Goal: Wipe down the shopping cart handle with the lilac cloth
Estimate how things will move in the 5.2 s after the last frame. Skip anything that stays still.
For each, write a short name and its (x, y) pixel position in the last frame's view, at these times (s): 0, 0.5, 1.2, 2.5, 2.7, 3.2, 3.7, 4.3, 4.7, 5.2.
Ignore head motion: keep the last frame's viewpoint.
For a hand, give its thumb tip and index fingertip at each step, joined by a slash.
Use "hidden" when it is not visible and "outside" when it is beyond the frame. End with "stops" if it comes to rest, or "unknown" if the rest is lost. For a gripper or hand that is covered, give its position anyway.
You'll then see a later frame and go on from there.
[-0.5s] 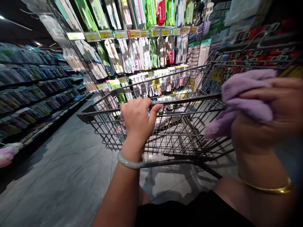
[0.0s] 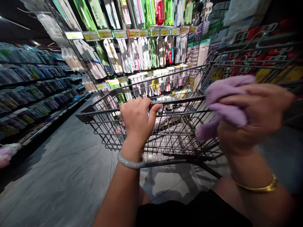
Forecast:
lilac cloth: (223, 104) (220, 104) (171, 118) (177, 123) (168, 128) (167, 129) (163, 129) (180, 123) (184, 119) (202, 113)
left hand: (162, 104)/(151, 110) (163, 104)/(152, 109) (163, 104)/(153, 108) (164, 103)/(154, 107) (163, 103)/(153, 107) (163, 103)/(153, 107) (163, 103)/(153, 107) (163, 104)/(153, 107) (166, 103)/(165, 96) (176, 107)/(173, 98)
right hand: (205, 110)/(210, 104) (201, 112)/(207, 105) (172, 127)/(171, 127) (171, 127)/(171, 125) (161, 137)/(160, 137) (161, 137)/(160, 137) (162, 134)/(161, 133) (172, 127)/(173, 124) (178, 123)/(178, 118) (192, 116)/(194, 112)

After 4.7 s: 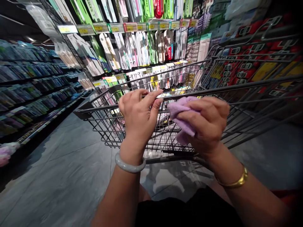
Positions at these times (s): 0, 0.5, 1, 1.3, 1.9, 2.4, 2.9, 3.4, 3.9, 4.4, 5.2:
lilac cloth: (182, 117) (201, 111) (203, 115) (180, 124) (209, 120) (222, 120) (225, 118) (221, 120) (195, 130) (198, 128) (223, 122)
black wire shopping cart: (182, 117) (182, 117) (183, 118) (183, 119) (184, 121) (192, 123) (196, 122) (194, 122) stops
left hand: (163, 100)/(162, 93) (174, 105)/(171, 95) (173, 103)/(175, 91) (174, 104)/(175, 92) (175, 105)/(172, 95) (201, 114)/(203, 96) (195, 108)/(193, 88) (194, 109)/(193, 90) (191, 109)/(192, 90) (189, 109)/(190, 91) (188, 109)/(189, 91)
right hand: (176, 121)/(176, 116) (190, 114)/(193, 109) (194, 119)/(197, 114) (180, 130)/(181, 127) (200, 123)/(202, 120) (212, 121)/(217, 118) (212, 121)/(215, 117) (212, 120)/(216, 117) (190, 130)/(190, 128) (198, 126)/(199, 122) (221, 118)/(223, 117)

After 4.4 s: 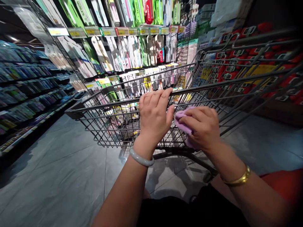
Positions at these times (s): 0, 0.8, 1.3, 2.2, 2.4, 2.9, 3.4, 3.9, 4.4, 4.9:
lilac cloth: (183, 122) (203, 116) (190, 122) (173, 128) (175, 129) (175, 126) (181, 120) (185, 121) (182, 121) (180, 128)
left hand: (174, 105)/(174, 89) (173, 105)/(173, 90) (173, 105)/(172, 90) (173, 105)/(171, 89) (174, 104)/(172, 90) (168, 105)/(172, 90) (164, 107)/(172, 89) (169, 105)/(172, 90) stops
right hand: (183, 120)/(184, 117) (201, 112)/(202, 111) (187, 118)/(188, 116) (170, 127)/(169, 126) (169, 127)/(168, 127) (167, 128)/(166, 127) (174, 124)/(173, 121) (179, 121)/(180, 118) (181, 120)/(180, 118) (178, 124)/(176, 122)

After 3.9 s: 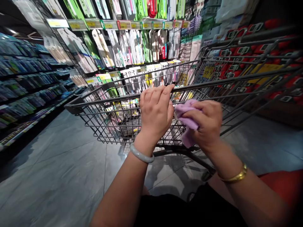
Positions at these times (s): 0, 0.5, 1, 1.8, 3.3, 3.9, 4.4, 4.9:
lilac cloth: (187, 119) (184, 118) (182, 125) (177, 135) hidden hidden (190, 120) (210, 93)
black wire shopping cart: (179, 111) (179, 111) (176, 111) (166, 111) (172, 112) (171, 112) (173, 113) (173, 110)
right hand: (181, 118)/(182, 115) (183, 117)/(182, 115) (180, 121)/(178, 120) (172, 128)/(172, 126) unknown

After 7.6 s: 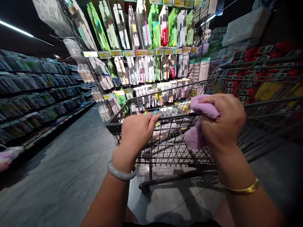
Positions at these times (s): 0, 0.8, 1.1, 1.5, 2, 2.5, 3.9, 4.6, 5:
lilac cloth: (201, 117) (190, 123) (188, 123) (200, 120) (193, 122) (186, 123) (163, 137) (156, 138) (162, 133)
black wire shopping cart: (192, 130) (194, 130) (199, 130) (198, 132) (201, 130) (200, 131) (195, 132) (204, 133) (205, 133)
left hand: (160, 116)/(149, 128) (165, 116)/(158, 128) (159, 113)/(151, 128) (159, 114)/(153, 128) (153, 116)/(145, 133) (157, 119)/(148, 135) (153, 117)/(147, 135) (150, 117)/(141, 133) (161, 117)/(149, 133)
right hand: (201, 109)/(198, 105) (188, 115)/(185, 111) (188, 120)/(185, 114) (199, 112)/(196, 108) (193, 114)/(189, 108) (188, 117)/(184, 112) (157, 144)/(156, 140) (153, 151)/(152, 152) (157, 147)/(156, 147)

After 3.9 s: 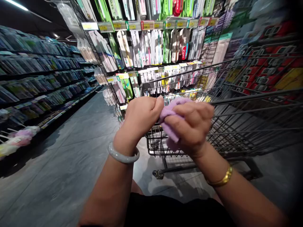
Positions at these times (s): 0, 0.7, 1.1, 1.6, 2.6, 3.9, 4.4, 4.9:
lilac cloth: (172, 119) (163, 120) (170, 115) (172, 117) (186, 116) (175, 120) (175, 120) (179, 118)
black wire shopping cart: (209, 115) (219, 117) (220, 117) (222, 117) (210, 115) (205, 115) stops
left hand: (162, 97)/(154, 117) (158, 97)/(148, 114) (170, 98)/(156, 115) (165, 97)/(154, 114) (164, 97)/(156, 111) (164, 96)/(156, 109) (164, 96)/(157, 109) (164, 96)/(155, 110)
right hand: (165, 125)/(165, 121) (160, 133)/(158, 134) (165, 129)/(164, 129) (169, 128)/(167, 124) (180, 124)/(182, 113) (171, 120)/(171, 115) (171, 123)/(171, 116) (175, 119)/(176, 112)

